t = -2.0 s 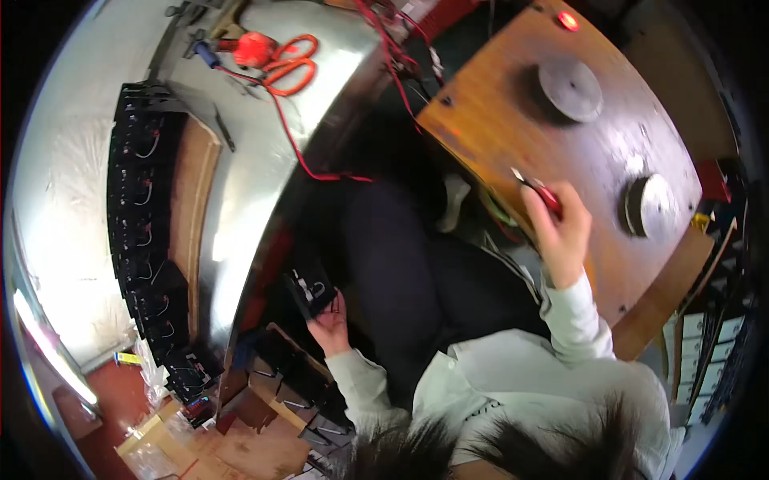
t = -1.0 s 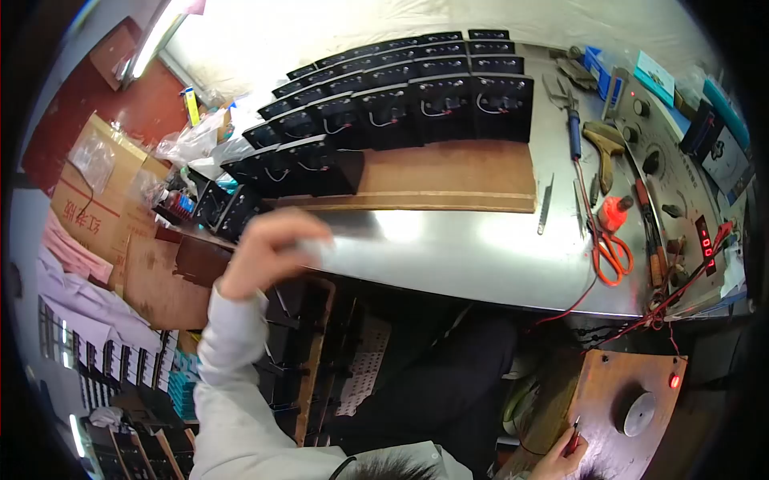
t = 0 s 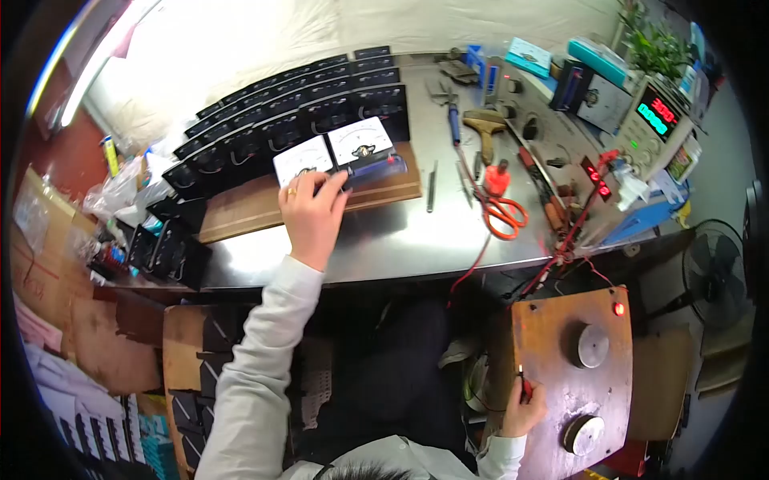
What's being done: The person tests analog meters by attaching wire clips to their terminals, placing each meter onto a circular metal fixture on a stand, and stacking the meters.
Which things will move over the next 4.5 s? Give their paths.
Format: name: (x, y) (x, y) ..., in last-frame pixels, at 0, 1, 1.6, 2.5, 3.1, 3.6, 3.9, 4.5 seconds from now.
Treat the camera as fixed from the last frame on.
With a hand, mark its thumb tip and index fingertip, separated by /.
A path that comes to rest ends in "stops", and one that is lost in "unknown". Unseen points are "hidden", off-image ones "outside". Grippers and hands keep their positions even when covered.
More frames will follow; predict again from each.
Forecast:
black analog voltmeter: (305, 168) (368, 262) (366, 260) (364, 259) (559, 379) (610, 426) stops
black analog voltmeter: (365, 150) (393, 176) stops
red alligator clip with wire: (526, 390) (381, 334) (415, 311) (412, 305) hidden hidden hidden hidden
left hand: (344, 194)/(343, 177) (357, 282)/(319, 205) (358, 282)/(324, 206) (357, 282)/(326, 206) (461, 452)/(466, 430) (530, 440)/outside (519, 441)/outside (494, 465)/outside
right hand: (519, 379)/(525, 382) (368, 325)/(381, 324) (407, 316)/(420, 312) (401, 314)/(415, 300) (524, 396)/(590, 393) (590, 423)/(619, 445) stops

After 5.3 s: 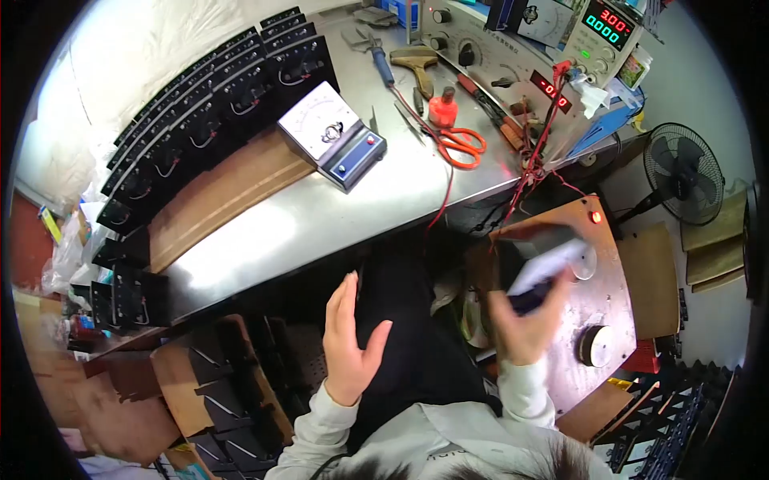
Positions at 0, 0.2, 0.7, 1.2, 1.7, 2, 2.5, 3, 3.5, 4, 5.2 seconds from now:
black analog voltmeter: (541, 266) (346, 240) (338, 228) (402, 261) (601, 240) (601, 244) (326, 234) (328, 232) (328, 230) (226, 338) (193, 412)
red alligator clip with wire: hidden hidden (395, 272) hidden hidden hidden (378, 264) (391, 270) (389, 270) (354, 365) (415, 344)
black alligator clip with wire: hidden hidden (347, 291) hidden hidden hidden hidden (348, 295) (348, 295) (340, 363) (394, 342)
left hand: (383, 319)/(355, 278) (357, 275)/(284, 227) (336, 258)/(288, 178) (396, 299)/(355, 249) (410, 325)/(411, 291) (393, 336)/(394, 309) (328, 258)/(255, 187) (326, 259)/(265, 187) (329, 257)/(269, 184) (239, 363)/(181, 353) (314, 162)/(241, 121)
right hand: (495, 296)/(567, 264) (357, 285)/(393, 211) (387, 281)/(408, 238) (405, 310)/(457, 234) (576, 251)/(617, 250) (573, 250)/(621, 254) (350, 280)/(383, 207) (385, 279)/(397, 263) (387, 276)/(397, 269) (343, 372)/(339, 361) (394, 347)/(399, 336)

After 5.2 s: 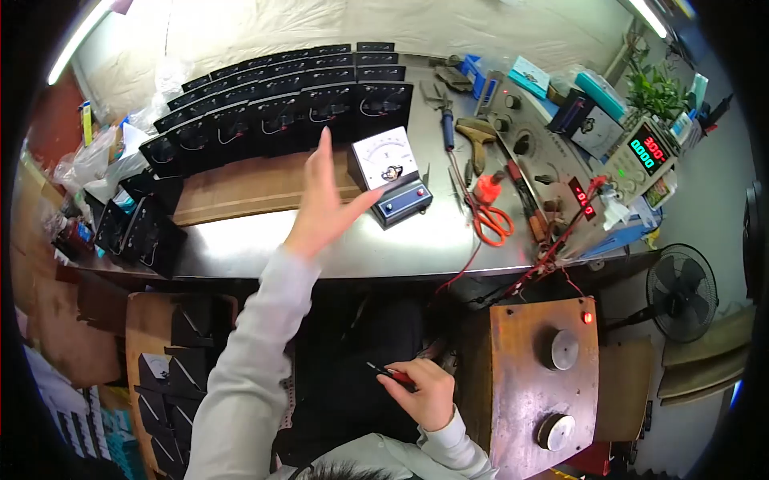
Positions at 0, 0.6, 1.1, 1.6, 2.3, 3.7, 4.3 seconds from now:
black analog voltmeter: (389, 175) (375, 253) (376, 254) (373, 253) (422, 318) (578, 431) (555, 358)
red alligator clip with wire: (402, 379) (411, 350) (407, 323) (414, 300) hidden hidden hidden
black alligator clip with wire: (384, 372) (396, 332) (372, 314) (370, 313) hidden hidden hidden
left hand: (373, 195)/(325, 131) (361, 277)/(342, 200) (359, 272)/(340, 197) (359, 277)/(343, 199) (406, 351)/(408, 290) (422, 417)/(443, 388) (376, 372)/(378, 337)
right hand: (383, 377)/(391, 368) (389, 341)/(403, 337) (384, 327)/(404, 315) (407, 303)/(420, 299) (393, 360)/(472, 311) (557, 426)/(585, 445) (515, 372)/(570, 373)

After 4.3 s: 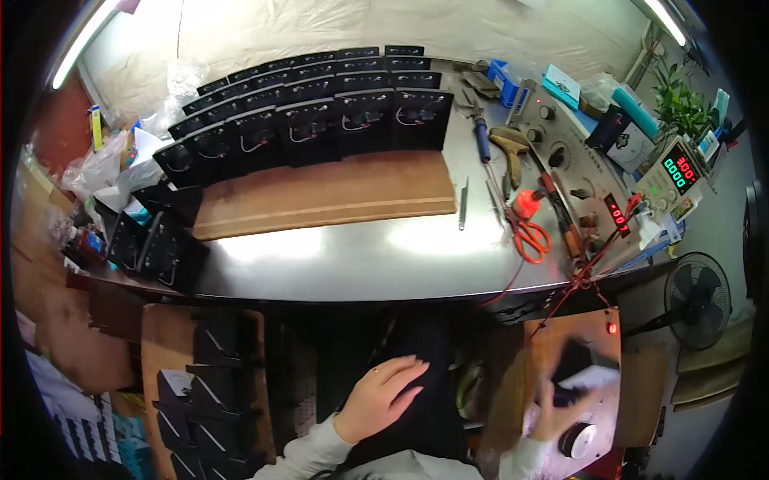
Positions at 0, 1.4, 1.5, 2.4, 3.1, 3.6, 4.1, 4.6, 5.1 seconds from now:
black analog voltmeter: (583, 370) (509, 361) (569, 387) (602, 434) (438, 299) (410, 274) (410, 275) (410, 280) (239, 350)
red alligator clip with wire: hidden hidden hidden hidden hidden (446, 328) (447, 328) (456, 334) (403, 406)
black alligator clip with wire: hidden hidden hidden hidden hidden (406, 337) (410, 338) (413, 345) (381, 398)
left hand: (418, 393)/(423, 360) (481, 398)/(495, 361) (468, 397)/(477, 385) (473, 410)/(492, 379) (420, 343)/(387, 277) (388, 293)/(369, 216) (402, 307)/(375, 215) (397, 307)/(365, 220) (252, 375)/(195, 353)
right hand: (546, 385)/(597, 385) (474, 390)/(550, 362) (539, 404)/(594, 396) (582, 431)/(608, 443) (416, 341)/(484, 285) (439, 336)/(465, 313) (442, 333)/(455, 322) (448, 337)/(462, 336) (378, 407)/(384, 399)

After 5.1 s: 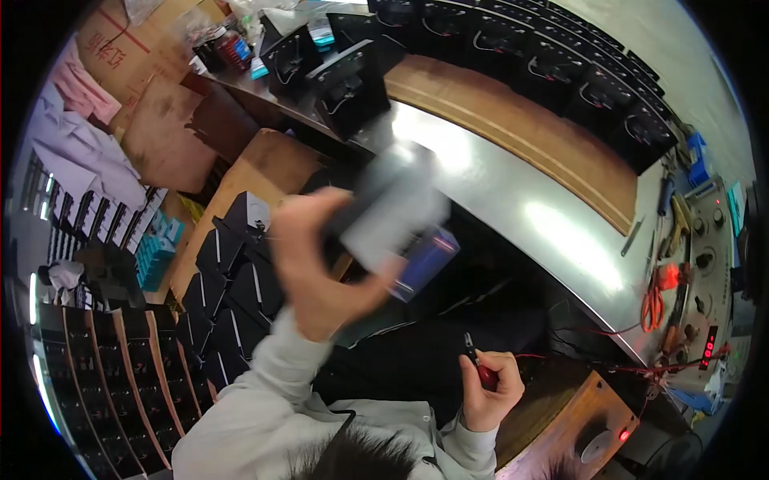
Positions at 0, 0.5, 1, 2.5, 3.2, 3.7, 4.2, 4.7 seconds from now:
black analog voltmeter: (396, 222) (251, 165) (258, 202) stops
black analog voltmeter: (364, 34) (364, 34) (364, 34) (576, 252) (577, 262) stops
red alligator clip with wire: (485, 374) (522, 368) (512, 371) (534, 397) (548, 335) (551, 337) (574, 328) (579, 328)
black alligator clip with wire: (472, 354) (513, 354) hidden (531, 379) (548, 309) stops
left hand: (386, 256)/(343, 195) (222, 172)/(240, 148) (271, 181)/(309, 140) (552, 250)/(573, 179) (561, 271)/(596, 190) stops
right hand: (461, 359)/(475, 357) (504, 353)/(516, 352) (500, 359)/(512, 361) (522, 378)/(535, 381) (540, 315)/(553, 329) (540, 317)/(555, 326) (568, 327)/(578, 336) (572, 327)/(582, 334)

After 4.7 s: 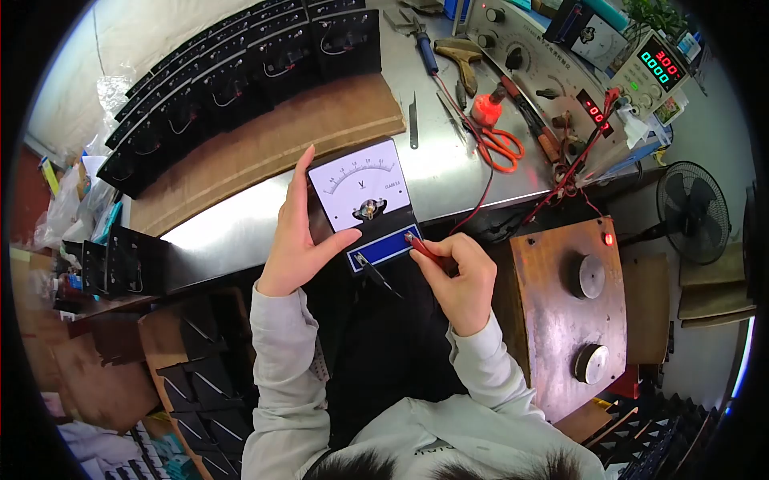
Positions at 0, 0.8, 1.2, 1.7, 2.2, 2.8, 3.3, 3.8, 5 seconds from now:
black analog voltmeter: (367, 204) (586, 324) (613, 356) (613, 356) (614, 354) (614, 337) (409, 217) (401, 213) (612, 250)
red alligator clip with wire: (423, 250) hidden hidden hidden hidden hidden hidden (441, 266) hidden
black alligator clip with wire: (374, 274) hidden hidden hidden hidden hidden hidden (408, 282) hidden
left hand: (353, 235)/(312, 145) (464, 360)/(481, 313) (477, 334)/(496, 304) (458, 351)/(478, 315) (455, 348)/(467, 321) (425, 333)/(437, 302) (392, 251)/(340, 169) (390, 248)/(360, 148) (502, 257)/(491, 193)
right hand: (417, 254)/(431, 251) (557, 339)/(609, 335) (594, 352)/(623, 373) (595, 350)/(623, 377) (595, 352)/(622, 373) (590, 341)/(630, 351) (389, 265)/(464, 195) (421, 275)/(471, 220) (590, 254)/(627, 267)

